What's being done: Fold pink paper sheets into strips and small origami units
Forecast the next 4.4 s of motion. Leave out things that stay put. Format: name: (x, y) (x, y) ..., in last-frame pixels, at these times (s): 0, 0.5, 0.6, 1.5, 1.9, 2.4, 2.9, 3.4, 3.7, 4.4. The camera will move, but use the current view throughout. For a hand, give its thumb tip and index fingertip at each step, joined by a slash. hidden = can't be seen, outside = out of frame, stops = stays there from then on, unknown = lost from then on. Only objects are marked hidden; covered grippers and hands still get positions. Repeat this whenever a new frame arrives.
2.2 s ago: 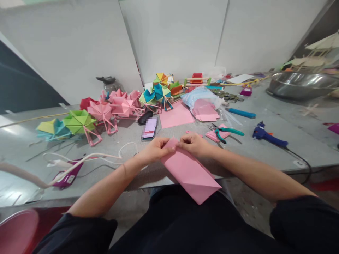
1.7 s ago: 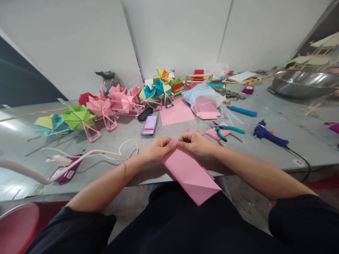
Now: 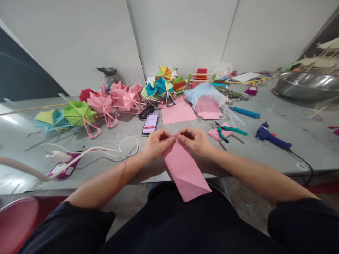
left hand: (177, 139)/(170, 141) (173, 135)/(170, 137) (173, 135)/(170, 136) (170, 133)/(171, 133) (175, 138)/(177, 138) (174, 136)/(175, 138) (172, 134)/(173, 136) (171, 133)/(172, 137) (171, 133)/(172, 138) (174, 135)/(173, 140)
right hand: (176, 138)/(176, 137) (177, 138)/(176, 137) (177, 138)/(176, 138) (176, 141)/(179, 139) (176, 139)/(177, 141) (175, 140)/(177, 143) (175, 141)/(177, 145) (174, 141)/(178, 146) (175, 140)/(182, 148) (178, 140)/(184, 150)

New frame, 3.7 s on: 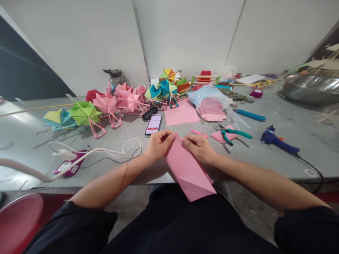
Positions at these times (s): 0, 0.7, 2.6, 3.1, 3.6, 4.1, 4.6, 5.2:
folded pink paper sheet: (188, 169) (187, 173) (181, 157) (180, 156) (178, 152) (175, 147) stops
left hand: (175, 134)/(175, 139) (177, 136)/(176, 141) (170, 130)/(167, 134) (172, 132)/(169, 136) (180, 138)/(177, 139) (175, 135)/(175, 135) stops
right hand: (179, 141)/(186, 150) (182, 142)/(188, 152) (187, 131)/(194, 139) (187, 130)/(194, 139) (186, 128)/(192, 137) (185, 133)/(188, 143) (182, 137)/(186, 145) (181, 138)/(185, 144)

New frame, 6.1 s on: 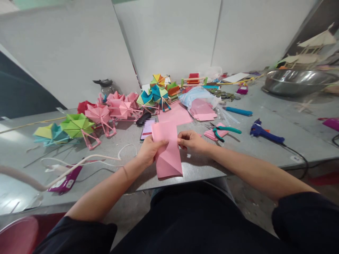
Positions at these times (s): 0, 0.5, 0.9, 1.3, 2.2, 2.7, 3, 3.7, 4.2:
folded pink paper sheet: (167, 149) (171, 149) (176, 147) (185, 154) (185, 157) (185, 156) (185, 156) (185, 156) (180, 152)
left hand: (171, 141)/(167, 138) (168, 139)/(166, 137) (167, 146)/(163, 149) (173, 152)/(175, 153) (181, 192)/(179, 163) (174, 160)/(169, 162) (180, 164)/(169, 157) (194, 175)/(186, 164) (177, 161)/(158, 143)
right hand: (174, 142)/(180, 145) (176, 140)/(181, 143) (180, 138)/(185, 142) (185, 145)/(191, 148) (184, 146)/(186, 148) (183, 147)/(188, 150) (184, 147)/(188, 149) (183, 147)/(188, 148) (183, 141)/(186, 144)

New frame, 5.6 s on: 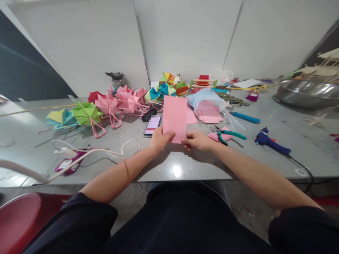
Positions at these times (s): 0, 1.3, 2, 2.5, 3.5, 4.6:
folded pink paper sheet: (174, 120) (175, 149) (178, 150) (178, 152) (183, 140) (176, 136)
left hand: (174, 132)/(172, 131) (202, 204)/(198, 170) (182, 183)/(172, 154) (182, 178)/(173, 149) (170, 133)/(166, 135) (175, 133)/(173, 130)
right hand: (177, 143)/(186, 145) (191, 168)/(197, 167) (192, 166)/(198, 165) (196, 167)/(201, 165) (204, 143)/(210, 148) (181, 128)/(185, 120)

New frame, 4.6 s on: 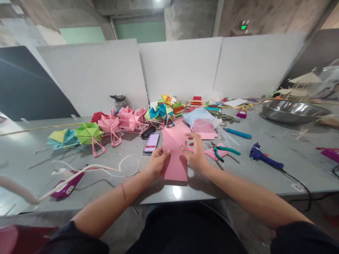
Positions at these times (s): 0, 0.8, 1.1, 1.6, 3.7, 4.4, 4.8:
folded pink paper sheet: (175, 153) (178, 173) (177, 173) (178, 174) (175, 175) stops
left hand: (174, 150)/(172, 148) (175, 150)/(166, 160) (176, 151)/(167, 160) (176, 153)/(173, 157) (174, 151)/(171, 156) (172, 149)/(170, 156) (171, 147)/(169, 154)
right hand: (180, 145)/(183, 137) (176, 149)/(184, 155) (175, 150)/(183, 155) (176, 152)/(183, 156) (175, 152)/(182, 156) (176, 153)/(182, 155) (178, 147)/(182, 152)

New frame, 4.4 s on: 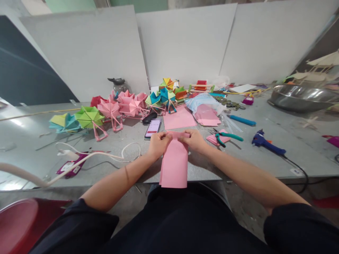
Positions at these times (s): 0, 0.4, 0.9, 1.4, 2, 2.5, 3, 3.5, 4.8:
folded pink paper sheet: (174, 159) (175, 156) (175, 152) (176, 149) (175, 146) (172, 143) (171, 141) (167, 135) (166, 132)
left hand: (173, 134)/(171, 141) (172, 132)/(170, 139) (171, 130)/(169, 136) (176, 134)/(175, 136) (172, 134)/(172, 137) (168, 132)/(168, 137) (166, 130)/(165, 136) (161, 126)/(161, 132) (158, 122)/(159, 127)
right hand: (177, 138)/(183, 140) (180, 132)/(183, 137) (180, 128)/(188, 137) (185, 127)/(190, 134) (180, 129)/(188, 137) (177, 135)/(182, 141) (178, 136)/(182, 142) (176, 137)/(180, 143) (170, 141)/(174, 145)

